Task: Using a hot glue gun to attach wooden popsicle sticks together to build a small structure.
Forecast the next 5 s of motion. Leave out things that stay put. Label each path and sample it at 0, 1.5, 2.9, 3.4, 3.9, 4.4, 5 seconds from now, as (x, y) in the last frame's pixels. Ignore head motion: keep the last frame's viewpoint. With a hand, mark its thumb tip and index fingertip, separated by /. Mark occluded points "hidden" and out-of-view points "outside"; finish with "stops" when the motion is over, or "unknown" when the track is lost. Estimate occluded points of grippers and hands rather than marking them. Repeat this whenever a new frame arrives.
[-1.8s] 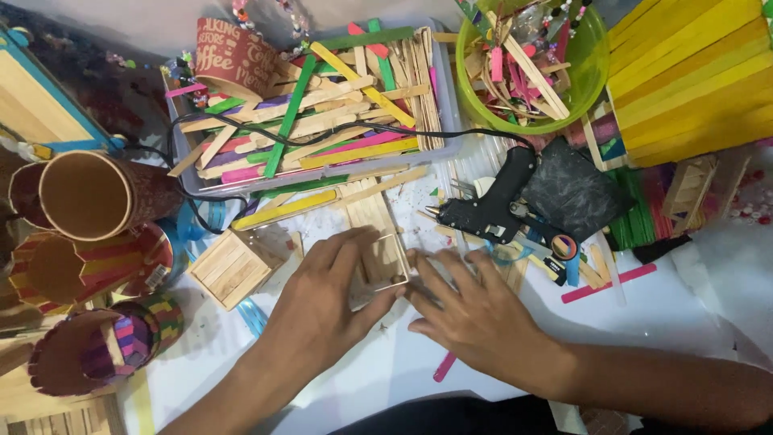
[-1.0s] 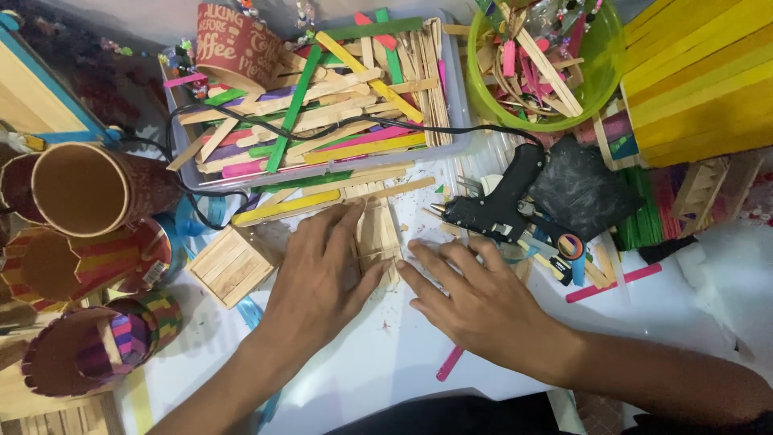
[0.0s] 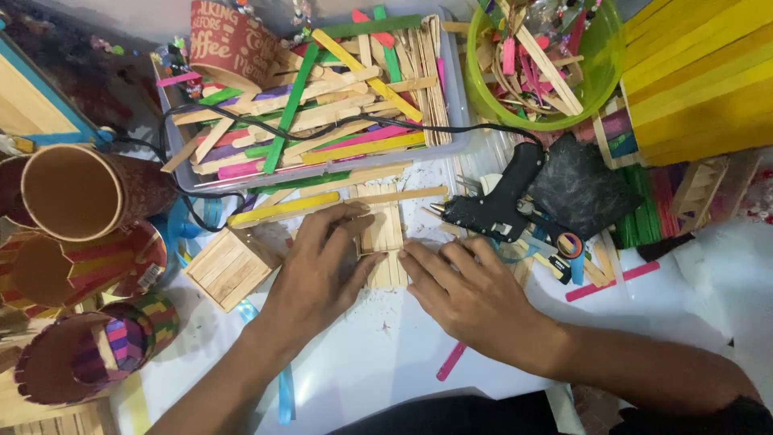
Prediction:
left hand: (380, 256)/(368, 220) (381, 252)/(366, 205) (382, 253)/(359, 194) (380, 255)/(340, 186) (380, 253)/(355, 192) (387, 251)/(363, 209) (389, 253)/(366, 211)
right hand: (408, 281)/(402, 256) (407, 279)/(400, 247) (410, 282)/(407, 263) (410, 281)/(411, 265) (403, 279)/(399, 272) (401, 281)/(409, 275) (423, 279)/(411, 278)

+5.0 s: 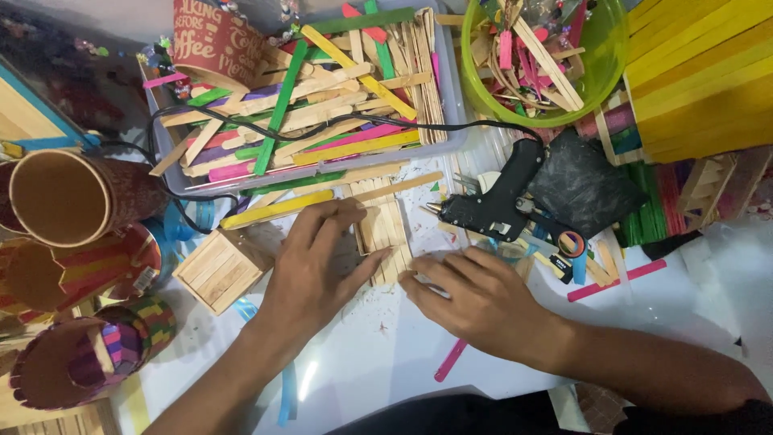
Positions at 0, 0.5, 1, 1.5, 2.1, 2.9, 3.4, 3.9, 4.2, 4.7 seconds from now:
flat popsicle-stick panel with protruding cross stick: (380, 231) (380, 229) (384, 226) (382, 226) (382, 227) (382, 228) (383, 238) (384, 239) (385, 239) (383, 246)
left hand: (385, 254)/(360, 211) (386, 252)/(357, 210) (389, 263)/(364, 217) (389, 251)/(366, 217) (387, 253)/(367, 213) (383, 255)/(363, 239) (396, 262)/(392, 231) (390, 257)/(398, 237) (396, 260)/(396, 233) (396, 268)/(373, 240)
right hand: (419, 281)/(407, 280) (430, 267)/(415, 270) (426, 264)/(420, 265) (429, 274)/(414, 264) (424, 267)/(420, 266) (426, 280)/(408, 265) (421, 276)/(410, 266) (424, 271)/(411, 257) (432, 269)/(416, 261) (425, 264)/(402, 252)

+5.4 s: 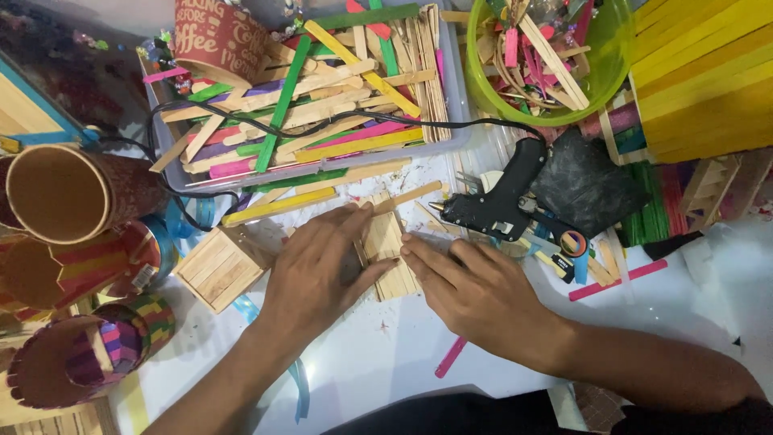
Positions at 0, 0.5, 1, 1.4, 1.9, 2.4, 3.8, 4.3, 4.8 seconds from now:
left hand: (394, 265)/(367, 212) (393, 260)/(368, 217) (392, 263)/(370, 219) (392, 260)/(370, 223) (393, 262)/(371, 217) (372, 271)/(369, 221) (368, 269)/(350, 195) (374, 269)/(363, 203) (376, 265)/(366, 204)
right hand: (425, 274)/(404, 250) (426, 279)/(407, 251) (427, 280)/(408, 254) (421, 290)/(409, 261) (424, 283)/(407, 258) stops

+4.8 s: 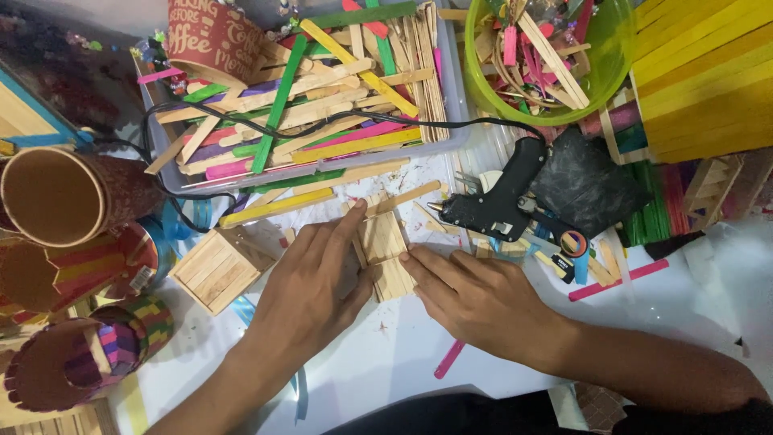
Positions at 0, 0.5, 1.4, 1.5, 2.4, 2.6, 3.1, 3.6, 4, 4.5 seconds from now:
left hand: (374, 267)/(363, 205) (376, 268)/(366, 214) (376, 268)/(366, 219) (375, 268)/(367, 219) (379, 268)/(370, 218) (380, 268)/(370, 216) (375, 274)/(370, 212) (336, 251)/(358, 222) (353, 255)/(361, 223) (374, 268)/(363, 218)
right hand: (422, 283)/(406, 258) (421, 288)/(403, 258) (422, 286)/(404, 257) (422, 287)/(404, 257) (413, 307)/(405, 279) (415, 299)/(402, 263) (413, 291)/(403, 258) stops

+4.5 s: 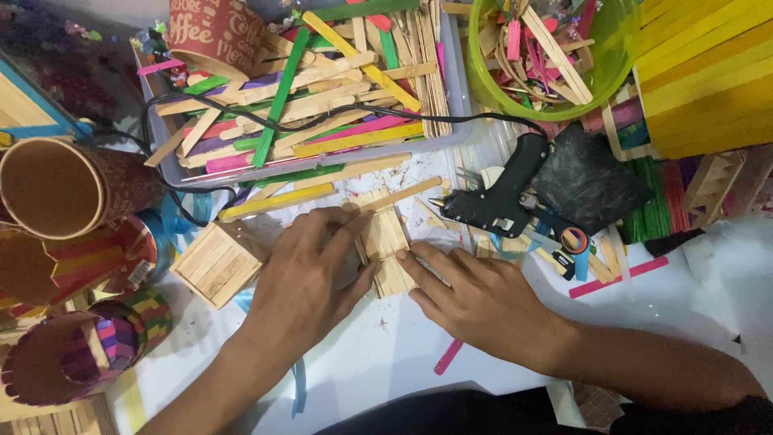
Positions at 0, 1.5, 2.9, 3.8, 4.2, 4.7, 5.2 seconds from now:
black hot glue gun: (500, 201) (492, 200) (442, 242) (417, 242) (420, 243) stops
left hand: (375, 263)/(364, 213) (379, 264)/(362, 220) (376, 261)/(351, 225) stops
right hand: (413, 289)/(401, 253) (518, 182)/(470, 175) (457, 224)/(424, 217) (424, 194)/(430, 214) (416, 201)/(429, 212) (425, 192)/(441, 215) (421, 196)/(443, 217)

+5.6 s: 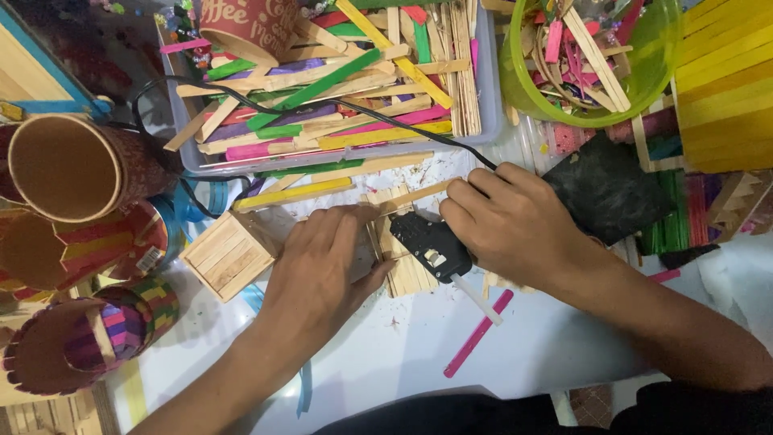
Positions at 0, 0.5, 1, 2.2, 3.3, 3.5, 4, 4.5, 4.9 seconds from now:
right hand: (451, 191)/(471, 222) (441, 199)/(476, 223) (450, 190)/(471, 224) (451, 190)/(467, 222) (452, 191)/(464, 221) (450, 190)/(465, 222) (460, 193)/(470, 222) (472, 192)/(480, 222) (458, 197)/(470, 222)

